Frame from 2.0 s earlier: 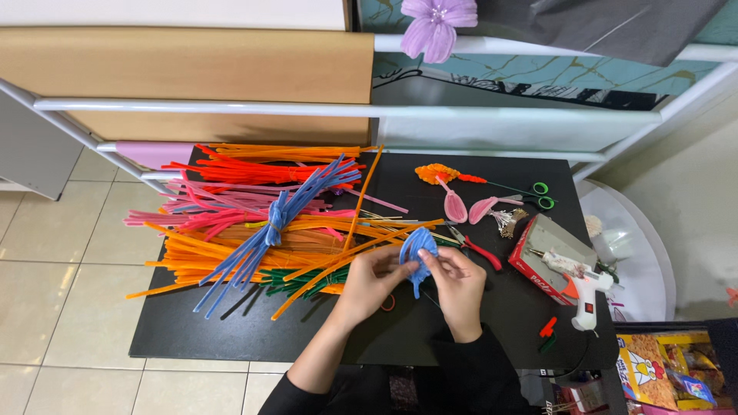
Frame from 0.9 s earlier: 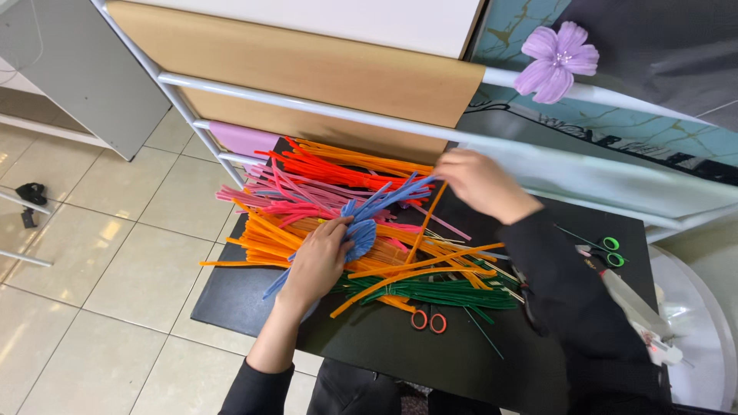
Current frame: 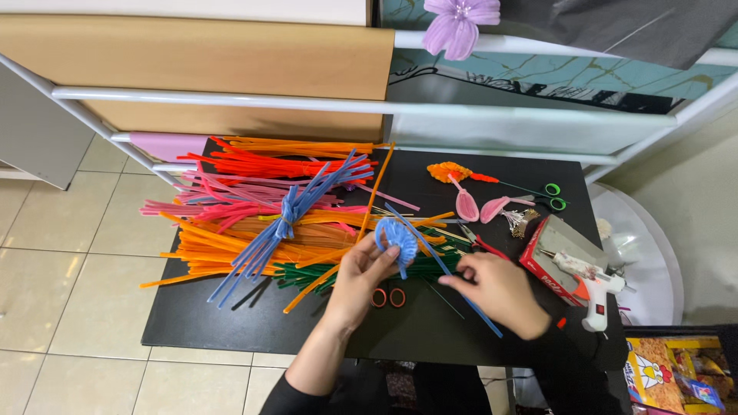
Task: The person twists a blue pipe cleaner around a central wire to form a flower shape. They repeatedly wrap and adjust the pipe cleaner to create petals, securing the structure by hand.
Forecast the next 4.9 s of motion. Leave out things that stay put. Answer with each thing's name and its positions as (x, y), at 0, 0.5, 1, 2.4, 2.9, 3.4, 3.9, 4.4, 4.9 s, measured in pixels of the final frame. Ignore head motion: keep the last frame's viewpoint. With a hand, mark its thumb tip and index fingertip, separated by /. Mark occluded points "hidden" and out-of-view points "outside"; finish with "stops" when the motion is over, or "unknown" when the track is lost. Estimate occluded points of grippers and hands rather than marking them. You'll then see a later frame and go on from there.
blue pipe cleaner petal: (397, 240) (389, 239) (391, 226) (420, 236) (419, 241) (414, 233) (433, 240) stops
single blue pipe cleaner: (444, 269) (483, 249) (448, 287) (462, 261) (451, 275) (467, 271) (465, 277) (463, 282) (460, 288)
left hand: (395, 250)/(403, 238) (380, 245)/(395, 228) (389, 241)/(395, 225) (418, 240)/(420, 232) (417, 234)/(421, 243) (411, 237)/(414, 231) (431, 249)/(431, 244) (421, 237)/(426, 239) (421, 248)/(424, 240)
right hand: (441, 281)/(462, 278) (501, 281)/(489, 269) (475, 317)/(471, 311) (438, 246)/(445, 236) (423, 260)/(459, 271) (456, 268)/(451, 255) (442, 257)/(442, 254) (435, 260)/(444, 230) (435, 262)/(432, 247)

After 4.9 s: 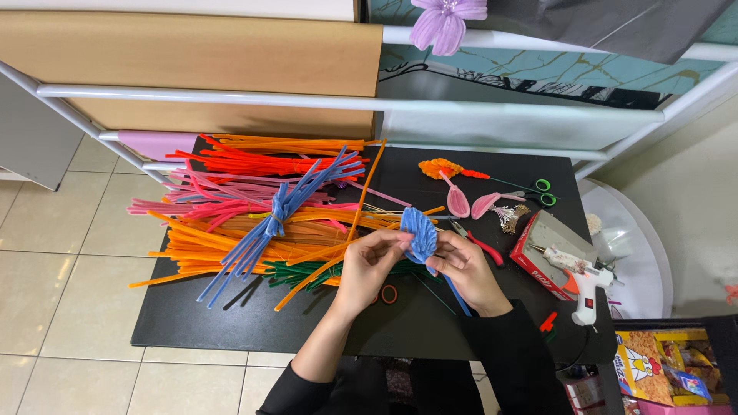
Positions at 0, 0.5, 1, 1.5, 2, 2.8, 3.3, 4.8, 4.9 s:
blue pipe cleaner petal: (419, 234) (422, 232) (416, 232) (417, 239) (424, 249) (429, 282) (417, 252) (423, 264) (422, 265)
single blue pipe cleaner: (450, 284) (446, 280) (459, 289) (455, 285) (438, 283) (378, 234) (362, 215) (394, 192) (404, 193)
left hand: (410, 245)/(413, 237) (409, 248)/(405, 239) (409, 250)/(414, 242) (404, 256)/(407, 251) (391, 243)/(394, 239) (325, 175)/(325, 171) (411, 252)/(408, 241) (413, 264)/(412, 252) (412, 266)/(411, 251)
right hand: (424, 259)/(421, 244) (424, 258)/(423, 242) (425, 254)/(423, 237) (423, 261)/(419, 254) (424, 274)/(426, 270) (430, 310)/(422, 300) (417, 278)/(414, 263) (417, 266)/(421, 257) (414, 266)/(418, 257)

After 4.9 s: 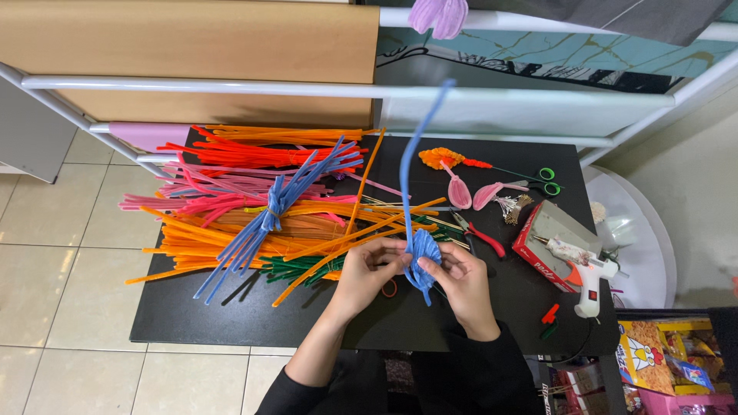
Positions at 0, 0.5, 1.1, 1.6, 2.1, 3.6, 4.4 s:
blue pipe cleaner petal: (423, 258) (424, 250) (432, 265) (438, 264) (435, 266) (360, 219) (371, 223)
single blue pipe cleaner: (405, 184) (440, 179) (465, 187) (534, 225) (492, 196) (454, 274) (468, 295)
left hand: (414, 259)/(412, 244) (419, 268)/(419, 256) (426, 271)/(424, 260) (423, 275)/(426, 265) (425, 267)/(429, 255) (359, 229)/(361, 222) (370, 231)/(377, 223)
right hand: (415, 259)/(419, 250) (417, 258)/(425, 247) (431, 245)/(445, 215) (450, 224)/(448, 218) (442, 239)/(441, 231) (464, 292)/(475, 257) (434, 260)/(426, 256)

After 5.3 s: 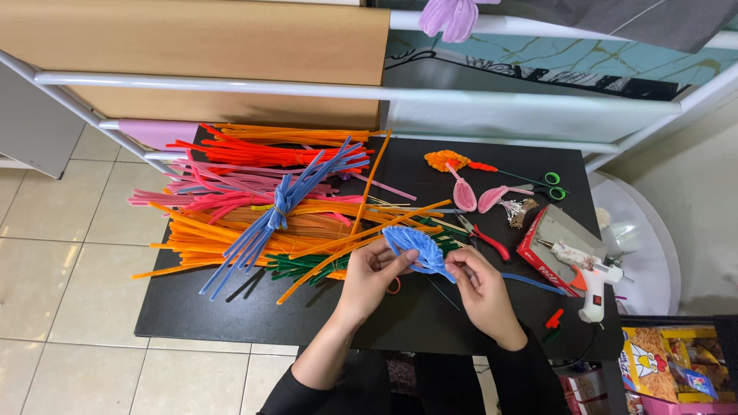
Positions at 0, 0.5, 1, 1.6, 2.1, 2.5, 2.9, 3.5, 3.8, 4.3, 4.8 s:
blue pipe cleaner petal: (415, 249) (424, 253) (433, 268) (445, 271) (444, 277) (432, 268) (428, 253) (429, 256) (430, 256) (439, 274) (427, 252)
single blue pipe cleaner: (484, 273) (468, 274) (446, 269) (431, 214) (418, 197) (406, 206) (391, 182) (390, 180) (390, 189) (477, 195) (592, 274)
left hand: (414, 255)/(420, 249) (429, 260)/(428, 253) (430, 276)/(426, 277) (436, 278)/(438, 280) (447, 275)/(445, 284) (433, 262)/(436, 271) (436, 248)/(437, 248) (436, 253)/(437, 251) (437, 249)/(435, 248) (442, 278)/(436, 273) (421, 251)/(431, 252)
right hand: (450, 267)/(444, 268) (459, 267)/(457, 248) (436, 254)/(431, 254) (424, 142)/(416, 145) (410, 113)/(412, 118) (417, 204)/(409, 195) (434, 271)/(433, 249) (438, 289)/(435, 275) (441, 281)/(436, 271) (435, 233)/(432, 227) (620, 247)/(602, 252)

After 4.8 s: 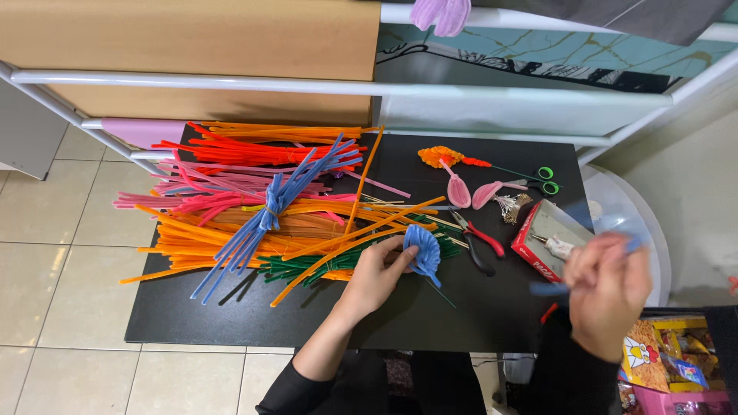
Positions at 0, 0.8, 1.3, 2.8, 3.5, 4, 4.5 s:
blue pipe cleaner petal: (422, 250) (412, 237) (413, 236) (422, 240) (415, 242) stops
single blue pipe cleaner: (588, 271) (470, 276) (462, 276) (457, 262) (443, 268) (450, 279) (450, 298)
left hand: (416, 250)/(426, 250) (409, 241)/(416, 238) (410, 242)/(414, 234) (415, 251)/(412, 248) (409, 256)/(404, 252) (405, 253)/(397, 257) (400, 249)/(396, 250)
right hand: (616, 244)/(597, 248) (482, 287)/(474, 279) (469, 288)/(465, 279) (430, 255)/(432, 253) (422, 255)/(425, 243) (421, 265)/(418, 266) (428, 255)/(417, 258)

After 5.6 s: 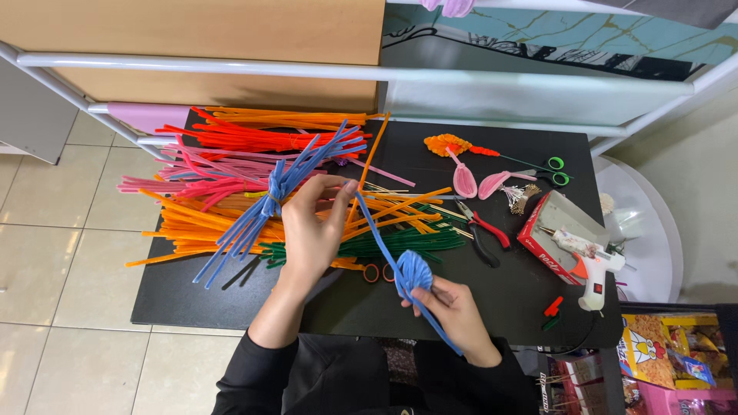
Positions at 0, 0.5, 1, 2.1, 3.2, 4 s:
blue pipe cleaner petal: (413, 274) (409, 295) (409, 288) (422, 253) (426, 241) (432, 242)
single blue pipe cleaner: (395, 270) (381, 257) (383, 219) (423, 191) (451, 173) (477, 173)
left hand: (351, 186)/(354, 186) (352, 175)/(357, 179) (361, 115)/(366, 125) (416, 245)/(424, 234) (421, 245)/(423, 230) (427, 255)/(428, 227)
right hand: (413, 291)/(400, 282) (406, 315)/(403, 318) (403, 309)/(400, 315) (432, 231)/(442, 198) (448, 219)/(458, 205) (435, 254)/(433, 253)

